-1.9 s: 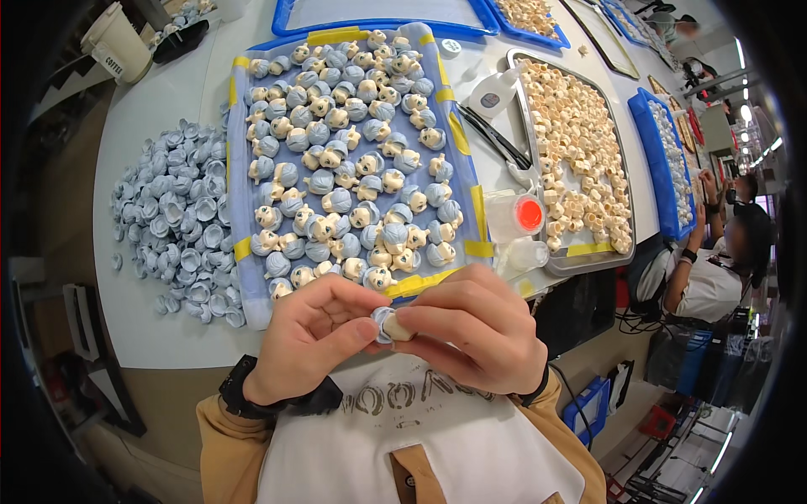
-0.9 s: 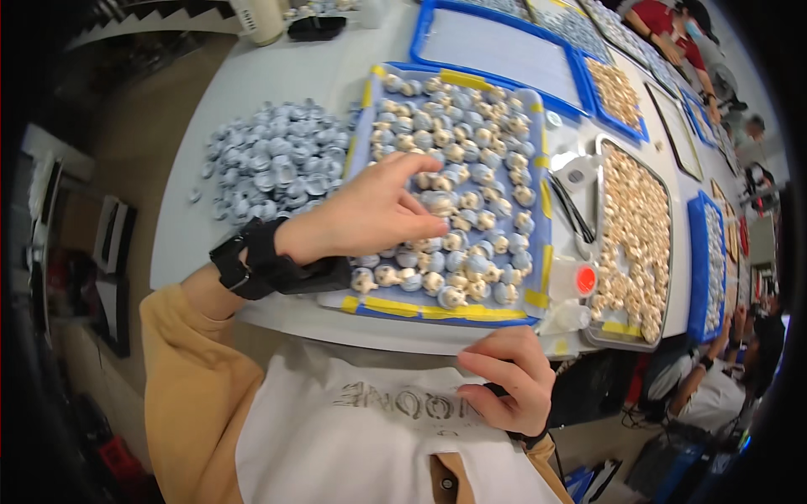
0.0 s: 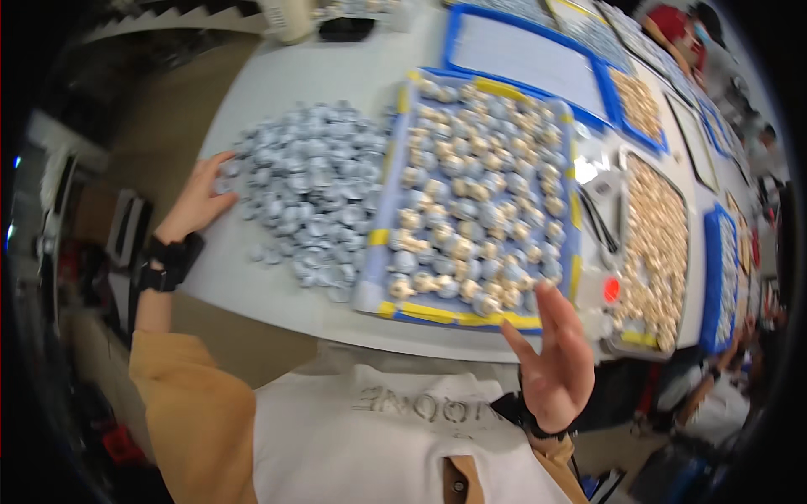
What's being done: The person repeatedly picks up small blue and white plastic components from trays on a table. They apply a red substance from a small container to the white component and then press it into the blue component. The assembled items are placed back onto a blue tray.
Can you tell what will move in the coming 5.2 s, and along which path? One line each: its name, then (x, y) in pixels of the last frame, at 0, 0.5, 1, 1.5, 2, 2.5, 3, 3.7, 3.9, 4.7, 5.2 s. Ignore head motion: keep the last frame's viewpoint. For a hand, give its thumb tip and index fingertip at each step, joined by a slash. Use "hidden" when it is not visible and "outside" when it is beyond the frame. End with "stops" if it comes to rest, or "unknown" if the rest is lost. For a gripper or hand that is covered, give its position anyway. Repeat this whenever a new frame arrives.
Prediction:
handful of blue hair caps: hidden hidden hidden hidden hidden (234, 192) (232, 196) (212, 195) (165, 184) (366, 309) (398, 324)
left hand: (227, 196)/(231, 155) (216, 182)/(221, 150) (227, 149)/(225, 119) (240, 145)/(249, 123) (232, 219)/(236, 169) (240, 205)/(234, 171) (241, 204)/(229, 181) (215, 196)/(216, 180) (174, 178)/(178, 171) (355, 255)/(387, 283) (381, 275)/(416, 302)
right hand: (539, 375)/(558, 336) (559, 396)/(630, 290) (566, 411)/(631, 310) (689, 366)/(635, 253) (674, 362)/(638, 264) (672, 371)/(637, 286) (620, 351)/(618, 296) (554, 371)/(567, 322) (557, 377)/(567, 329) (553, 382)/(592, 302) (569, 394)/(601, 262)

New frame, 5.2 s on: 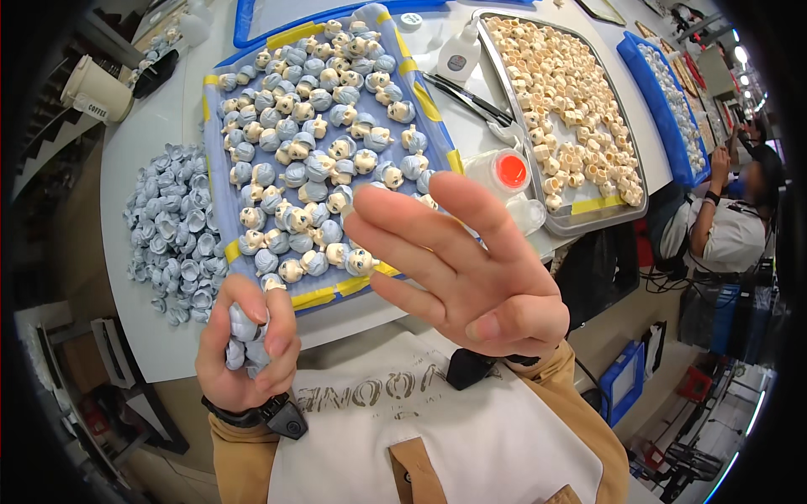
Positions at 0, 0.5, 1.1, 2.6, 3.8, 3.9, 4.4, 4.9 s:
handful of blue hair caps: (247, 340) (250, 341) (301, 341) (337, 323) (304, 311) (306, 313) (304, 310) (329, 294)
cream doll face piece: hidden hidden (622, 181) (372, 309) (525, 175) (526, 175) (533, 177) (361, 296)
left hand: (208, 304)/(253, 311) (220, 320)/(252, 314) (298, 354)/(321, 325) (329, 301)/(368, 290) (277, 290)/(328, 269) (280, 292)/(332, 270) (277, 300)/(335, 273) (332, 299)/(352, 259)
right hand: (483, 343)/(430, 157) (454, 348)/(392, 210) (622, 189)/(623, 173) (386, 319)/(362, 293) (534, 183)/(527, 161) (534, 183)/(527, 162) (536, 197)/(544, 171) (374, 318)/(367, 279)

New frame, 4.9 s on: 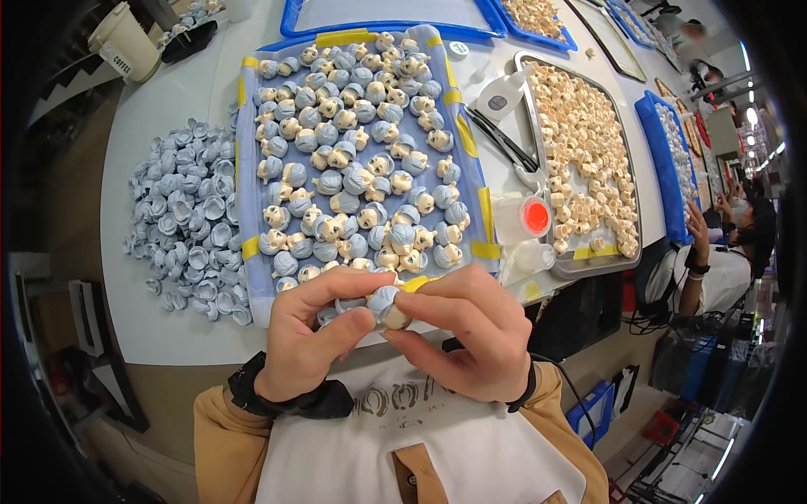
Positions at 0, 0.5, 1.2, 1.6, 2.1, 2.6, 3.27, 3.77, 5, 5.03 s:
handful of blue hair caps: (359, 309) (339, 328) (267, 334) (288, 337) (341, 337) (335, 318) (308, 299) (319, 306) (338, 327) (339, 328)
cream doll face piece: (396, 315) (397, 329) (277, 289) hidden hidden hidden hidden hidden hidden hidden
cream doll face piece: hidden hidden (623, 244) (601, 246) (437, 332) (433, 334) (570, 219) (545, 215) (408, 327) (409, 327)
left hand: (366, 315)/(384, 277) (372, 313)/(384, 323) (252, 279)/(297, 305) (289, 316)/(319, 302) (352, 305)/(387, 291) (336, 287)/(367, 268) (289, 259)/(327, 230) (298, 276)/(350, 263) (387, 343)/(392, 278) (388, 340)/(390, 270)
right hand: (401, 337)/(410, 300) (371, 339)/(385, 275) (499, 354)/(523, 271) (598, 249)/(601, 237) (436, 347)/(436, 317) (431, 358)/(414, 318) (571, 236)/(575, 210) (552, 229)/(549, 208) (411, 353)/(413, 309) (407, 355)/(410, 309)

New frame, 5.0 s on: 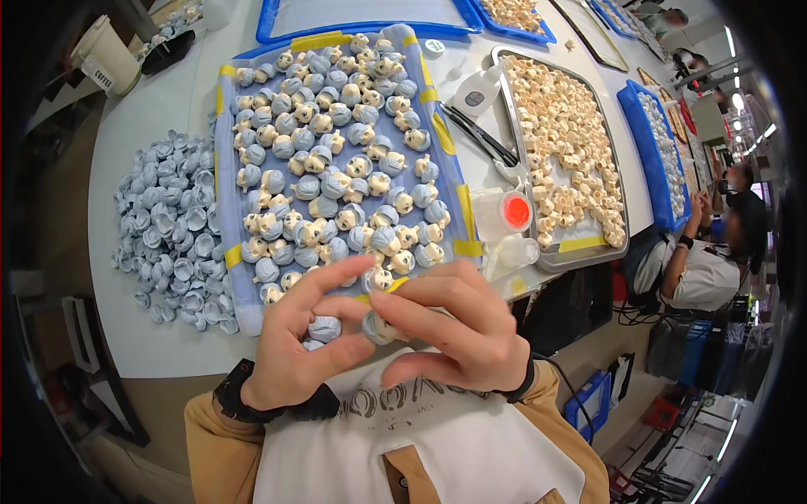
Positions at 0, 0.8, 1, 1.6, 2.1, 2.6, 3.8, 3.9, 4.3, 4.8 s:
handful of blue hair caps: (323, 331) (259, 336) (273, 347) (323, 340) (352, 348) (335, 336) (352, 329) (333, 329) (312, 339) (268, 329)
cream doll face piece: hidden (624, 241) (610, 234) (554, 300) (457, 328) (539, 211) (400, 337) (385, 335) (361, 332) hidden
left hand: (372, 342)/(371, 271) (249, 282)/(290, 295) (263, 306)/(288, 332) (328, 329)/(364, 324) (347, 330)/(370, 365) (322, 302)/(351, 321) (359, 328)/(366, 309) (361, 335)/(364, 307) (330, 317)/(340, 274) (255, 343)/(278, 308)
right hand: (392, 356)/(391, 310) (628, 239)/(637, 225) (609, 242)/(614, 232) (536, 319)/(558, 283) (449, 346)/(458, 311) (541, 220)/(545, 200) (409, 351)/(420, 326) (394, 354)/(397, 324) (358, 355)/(367, 313) (400, 324)/(394, 269)

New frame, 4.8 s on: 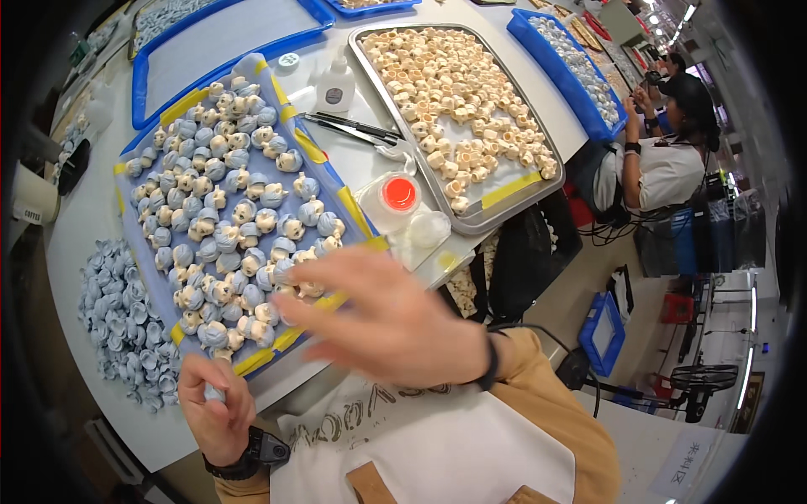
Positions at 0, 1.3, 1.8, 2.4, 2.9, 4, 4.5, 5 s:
handful of blue hair caps: (214, 392) (281, 392) (276, 373) (236, 361) (277, 375) hidden (255, 389) (309, 380)
cream doll face piece: hidden (298, 385) (441, 184) (421, 198) (320, 372) hidden hidden hidden
cream doll face piece: hidden hidden hidden hidden hidden (552, 166) (544, 163) (291, 370)
left hand: (204, 408)/(220, 370) (303, 399)/(314, 368) (272, 382)/(279, 348) (210, 362)/(244, 327) (296, 384)/(289, 346) (208, 388)/(225, 389) (229, 383)/(278, 371) (296, 380)/(314, 346)
right hand: (326, 349)/(285, 306) (321, 392)/(292, 366) (446, 200)/(443, 171) (431, 205)/(431, 184) (345, 370)/(320, 356) (328, 334)/(294, 292) (547, 168)/(552, 159) (330, 373)/(310, 356)

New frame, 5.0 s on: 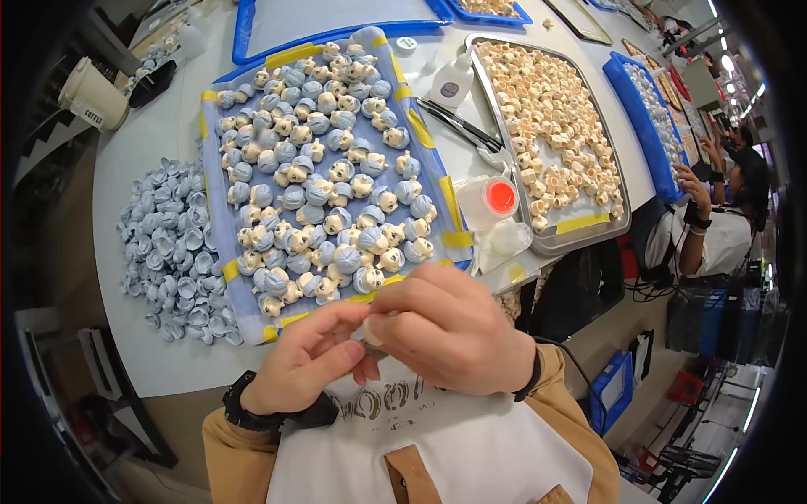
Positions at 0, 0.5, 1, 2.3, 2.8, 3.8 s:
handful of blue hair caps: (366, 349) (341, 340) (347, 345) (364, 350) hidden hidden
cream doll face piece: (375, 330) (490, 247) (511, 196) (373, 348) (399, 265) (399, 265)
left hand: (354, 346)/(380, 317) (341, 359)/(355, 323) (343, 368)/(353, 321) (353, 359)/(337, 283) (219, 363)/(148, 326) (203, 334)/(166, 320)
right hand: (391, 347)/(382, 324) (503, 266)/(502, 229) (516, 212)/(513, 188) (366, 365)/(366, 321) (412, 285)/(401, 225) (423, 296)/(407, 262)

